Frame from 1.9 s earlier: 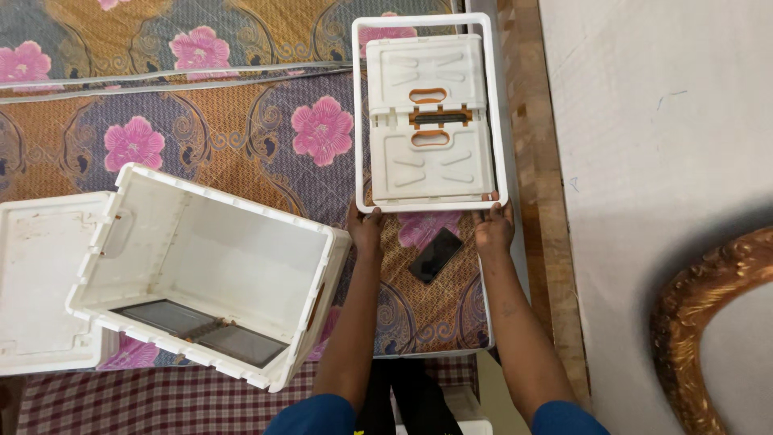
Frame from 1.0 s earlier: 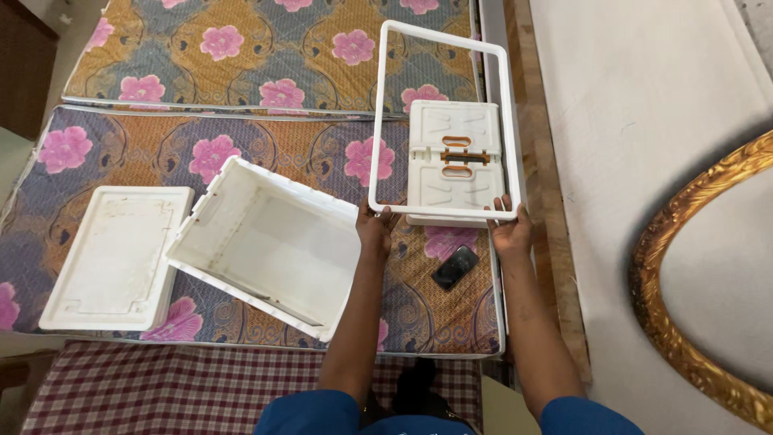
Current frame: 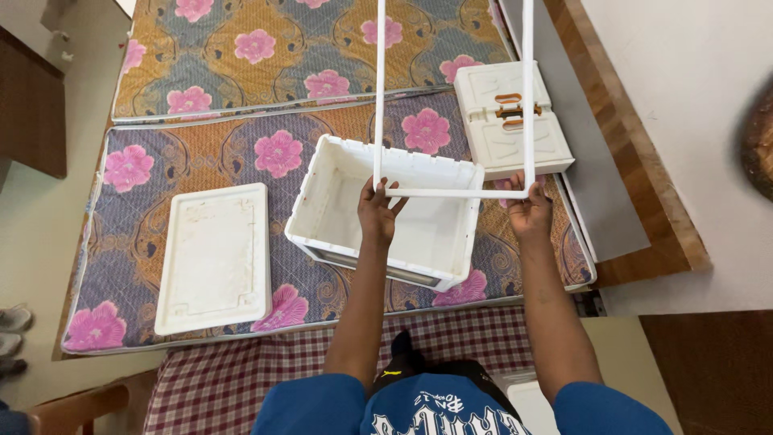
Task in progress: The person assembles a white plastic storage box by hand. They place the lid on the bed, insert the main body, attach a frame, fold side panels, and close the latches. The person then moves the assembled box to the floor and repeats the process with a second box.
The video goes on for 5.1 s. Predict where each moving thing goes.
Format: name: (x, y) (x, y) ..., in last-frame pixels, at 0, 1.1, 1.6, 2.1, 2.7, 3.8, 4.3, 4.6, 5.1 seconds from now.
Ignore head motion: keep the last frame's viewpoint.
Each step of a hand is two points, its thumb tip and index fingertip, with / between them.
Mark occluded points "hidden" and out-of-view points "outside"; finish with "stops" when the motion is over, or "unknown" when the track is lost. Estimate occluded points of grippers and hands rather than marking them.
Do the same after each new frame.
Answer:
white rectangular plastic frame: (454, 85) (373, 166) (288, 189) (220, 227) (222, 267) (214, 268) stops
left hand: (379, 185)/(378, 176) (297, 292)/(292, 278) (224, 315)/(216, 304) (154, 328)/(146, 328) (166, 343)/(159, 338) (171, 316)/(183, 309) (186, 299)/(209, 283) (216, 294)/(238, 274) (261, 302)/(282, 278)
right hand: (537, 183)/(533, 171) (468, 287)/(467, 275) (367, 289)/(368, 273) (277, 306)/(281, 294) (263, 321)/(271, 311) (275, 305)/(282, 295) (311, 331)/(322, 315) (350, 336)/(361, 318) (412, 325)/(421, 308)

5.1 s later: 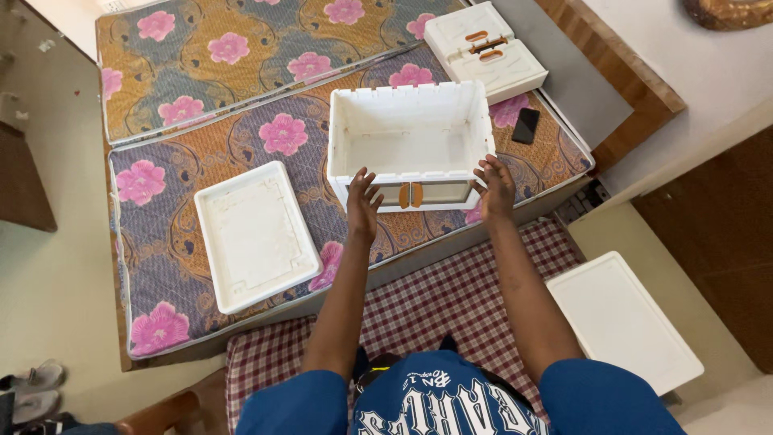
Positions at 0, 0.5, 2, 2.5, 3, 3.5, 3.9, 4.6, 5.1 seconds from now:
white foldable storage box with orange handles: (411, 146) (411, 146) (411, 146) (417, 146) (414, 148) (419, 154) (421, 148) (417, 161) (417, 176)
left hand: (360, 180)/(364, 169) (370, 179)/(369, 172) (366, 119)/(380, 116) (375, 104)/(382, 103) (377, 112)/(385, 114) (389, 128)/(395, 134) (394, 135)/(397, 139) (390, 165)/(395, 179) (386, 177)/(392, 193)
right hand: (488, 167)/(488, 156) (488, 164)/(484, 159) (459, 111)/(445, 114) (419, 106)/(426, 91) (417, 112)/(423, 95) (423, 131)/(430, 125) (435, 132)/(436, 136) (440, 157)/(435, 172) (435, 168)/(434, 183)

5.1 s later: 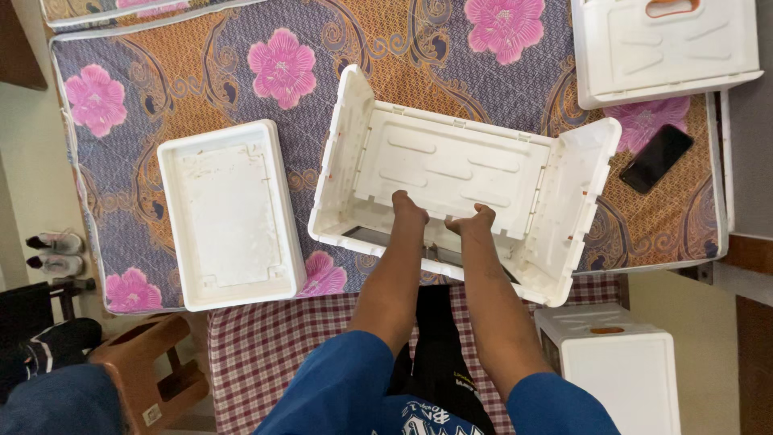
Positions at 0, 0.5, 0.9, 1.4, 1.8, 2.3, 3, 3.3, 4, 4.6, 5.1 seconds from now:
white foldable storage box with orange handles: (453, 191) (453, 192) (454, 188) (445, 214) (446, 234) (443, 238) (438, 234) (441, 242) (449, 202) (453, 190) (447, 193)
left hand: (403, 192)/(409, 205) (402, 190)/(405, 201) (387, 168)/(385, 175) (401, 249)/(401, 226) (375, 273)/(370, 240) (341, 275)/(324, 232) (330, 278)/(314, 236) (348, 283)/(330, 248) (404, 238)/(414, 192) (429, 207)/(422, 157) (424, 202)/(421, 152)
right hand: (475, 207)/(468, 217) (475, 206)/(460, 221) (494, 185)/(475, 195) (423, 257)/(424, 248) (425, 298)/(430, 275) (424, 308)/(429, 275) (430, 307)/(432, 273) (429, 312)/(436, 278) (447, 246)/(453, 208) (446, 204)/(461, 167) (444, 198)/(462, 163)

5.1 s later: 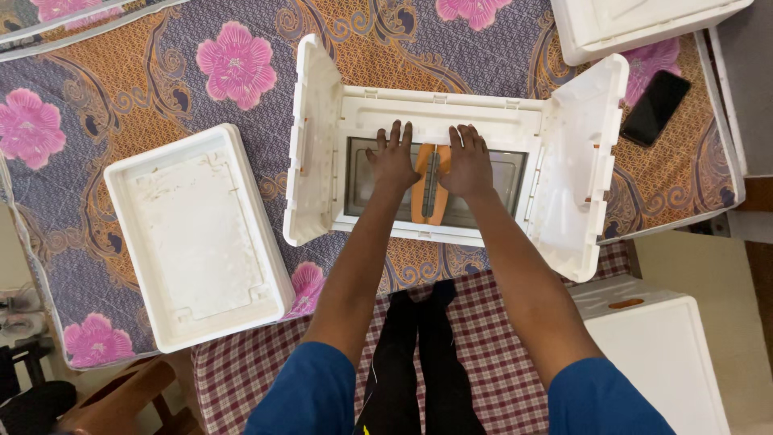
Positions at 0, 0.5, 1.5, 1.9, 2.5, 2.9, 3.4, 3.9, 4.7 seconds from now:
white foldable storage box with orange handles: (442, 166) (441, 163) (441, 186) (442, 184) (441, 178) (451, 168) (449, 168) (448, 170) (457, 161)
left hand: (418, 180)/(407, 123) (419, 192)/(409, 165) (303, 199)/(286, 180) (293, 209)/(278, 188) (320, 219)/(304, 200) (366, 232)/(349, 211) (391, 235)/(378, 213) (388, 237)/(376, 216) (366, 229)/(349, 206)
right hand: (440, 172)/(455, 128) (442, 194)/(452, 163) (578, 210)/(623, 204) (586, 238)/(595, 236) (524, 237)/(550, 231) (508, 236)/(529, 222) (495, 231)/(520, 218) (485, 235)/(509, 222) (453, 228)/(475, 216)

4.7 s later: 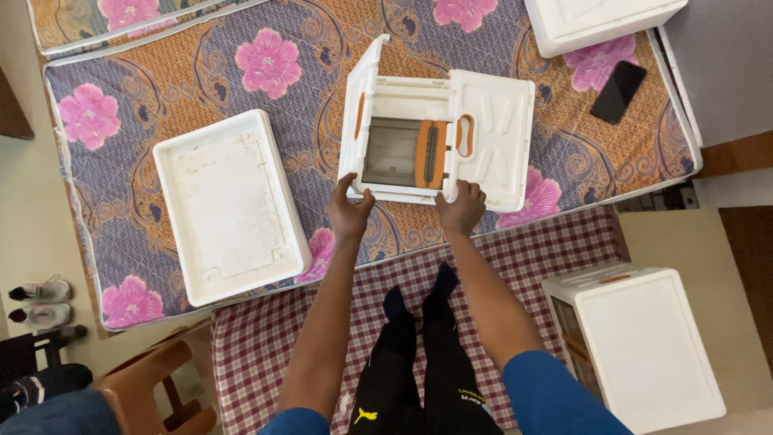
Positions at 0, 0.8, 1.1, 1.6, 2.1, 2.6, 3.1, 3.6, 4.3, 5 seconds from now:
white foldable storage box with orange handles: (437, 135) (439, 138) (439, 137) (435, 136) (432, 142) (434, 137) (438, 141) (440, 136) (442, 134) (429, 154)
left hand: (367, 191)/(353, 173) (367, 193)/(353, 175) (367, 193)/(352, 175) (363, 191)/(348, 174) (364, 189)/(352, 174) (360, 196)/(355, 178) (361, 219)/(347, 201) (357, 240)/(347, 232) (356, 238)/(351, 234) (353, 214)/(358, 209)
right hand: (439, 195)/(457, 183) (434, 201)/(454, 186) (432, 202)/(453, 186) (410, 199)/(419, 191) (364, 188)/(366, 186) (367, 193)/(371, 184) (377, 189)/(388, 180) (415, 191)/(418, 184) (415, 197)/(424, 186) (489, 204)/(513, 193)

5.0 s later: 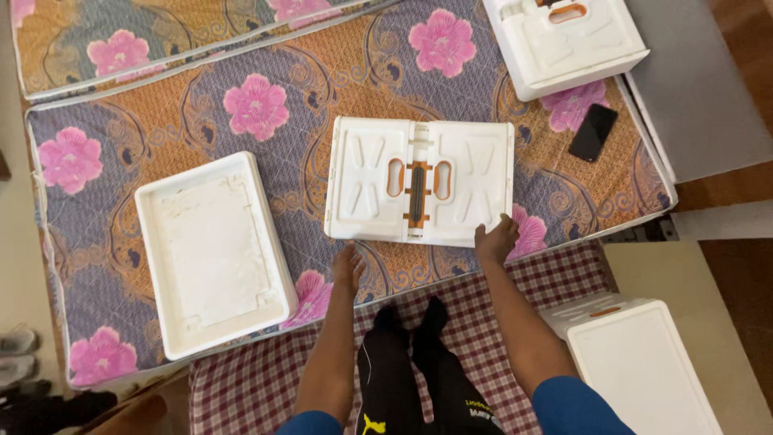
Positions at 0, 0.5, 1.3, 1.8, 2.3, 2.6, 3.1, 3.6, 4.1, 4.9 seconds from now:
white foldable storage box with orange handles: (419, 182) (417, 182) (409, 191) (424, 171) (492, 103) (516, 50) outside outside outside outside
left hand: (348, 244)/(352, 239) (367, 226)/(369, 228) (365, 217)/(353, 212) (365, 202)/(357, 194) (427, 120)/(414, 116) (467, 72)/(450, 70) (506, 46)/(494, 41) (504, 40)/(499, 39) (496, 42)/(489, 39) outside
right hand: (481, 227)/(502, 215) (478, 220)/(498, 223) (483, 238)/(483, 238) (502, 239)/(497, 234) (565, 168)/(563, 170) (575, 120)/(571, 125) (557, 79)/(551, 86) (555, 78)/(551, 84) (551, 76)/(544, 90) (655, 8)/(631, 13)

